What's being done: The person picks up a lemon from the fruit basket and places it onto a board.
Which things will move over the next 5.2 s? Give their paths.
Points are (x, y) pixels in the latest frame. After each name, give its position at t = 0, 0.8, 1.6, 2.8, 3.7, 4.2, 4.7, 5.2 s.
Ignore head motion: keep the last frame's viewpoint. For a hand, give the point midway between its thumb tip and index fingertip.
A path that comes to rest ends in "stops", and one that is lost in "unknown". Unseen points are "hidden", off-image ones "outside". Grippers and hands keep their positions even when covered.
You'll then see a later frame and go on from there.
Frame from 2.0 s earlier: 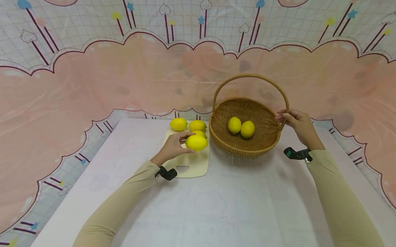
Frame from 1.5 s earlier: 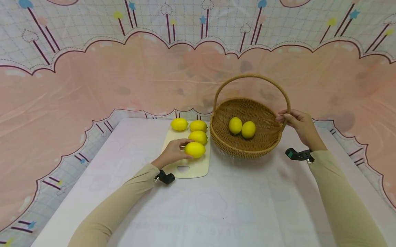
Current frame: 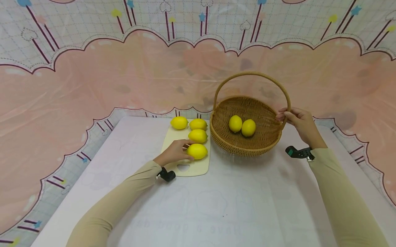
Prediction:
left hand: (191, 151) (191, 150) (189, 149) (219, 115) (239, 114) (238, 117) (235, 120) (234, 125)

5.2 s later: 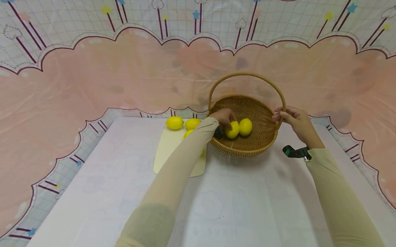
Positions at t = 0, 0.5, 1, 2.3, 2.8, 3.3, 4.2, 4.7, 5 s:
yellow lemon: (232, 130) (233, 131) (233, 133) (234, 134) (232, 135) (235, 133) (244, 134) (240, 138) (239, 138)
left hand: (230, 125) (232, 128) (232, 130) (231, 132) (230, 134) (234, 132) (242, 132) (238, 137) (235, 137)

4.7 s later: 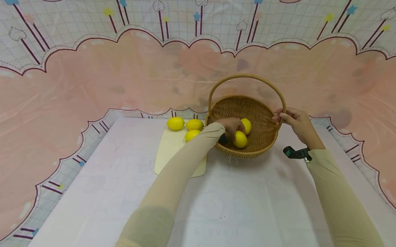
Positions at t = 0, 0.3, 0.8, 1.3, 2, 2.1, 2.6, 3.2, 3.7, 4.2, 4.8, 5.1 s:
yellow lemon: (240, 139) (239, 139) (239, 140) (240, 140) (242, 138) (242, 139) (242, 140) (245, 139) (250, 127) (250, 117) (237, 114) (227, 115)
left hand: (238, 138) (235, 139) (237, 140) (237, 139) (238, 137) (238, 138) (240, 138) (241, 137) (246, 126) (245, 117) (233, 114) (222, 114)

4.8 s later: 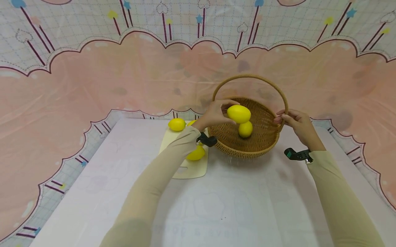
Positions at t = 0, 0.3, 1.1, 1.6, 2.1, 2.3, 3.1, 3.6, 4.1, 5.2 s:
yellow lemon: (239, 114) (229, 115) (193, 122) (178, 125) (171, 129) (170, 133) (172, 137) (173, 136) stops
left hand: (234, 114) (224, 114) (190, 122) (174, 125) (167, 130) (166, 132) stops

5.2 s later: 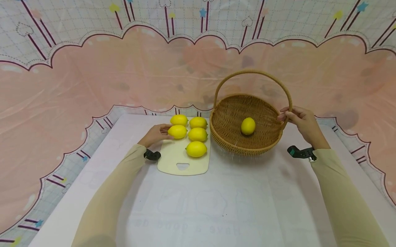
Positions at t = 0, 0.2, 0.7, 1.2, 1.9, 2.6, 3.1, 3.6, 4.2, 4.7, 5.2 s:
yellow lemon: (248, 126) (248, 126) (248, 126) (248, 126) (248, 126) (248, 126) (248, 126) (249, 126) (247, 129) (248, 134) (247, 134)
left hand: (170, 132) (166, 130) (167, 122) (194, 116) (234, 113) (248, 116) (249, 121) (247, 123) (242, 125) (239, 130) (242, 131)

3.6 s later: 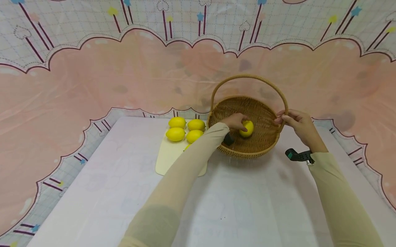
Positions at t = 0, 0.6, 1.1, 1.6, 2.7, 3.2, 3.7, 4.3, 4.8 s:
yellow lemon: (246, 128) (245, 131) (246, 136) (245, 136) (244, 140) (245, 141) (247, 141) stops
left hand: (245, 126) (240, 127) (237, 132) (240, 133) (238, 140) (239, 141) (242, 140) stops

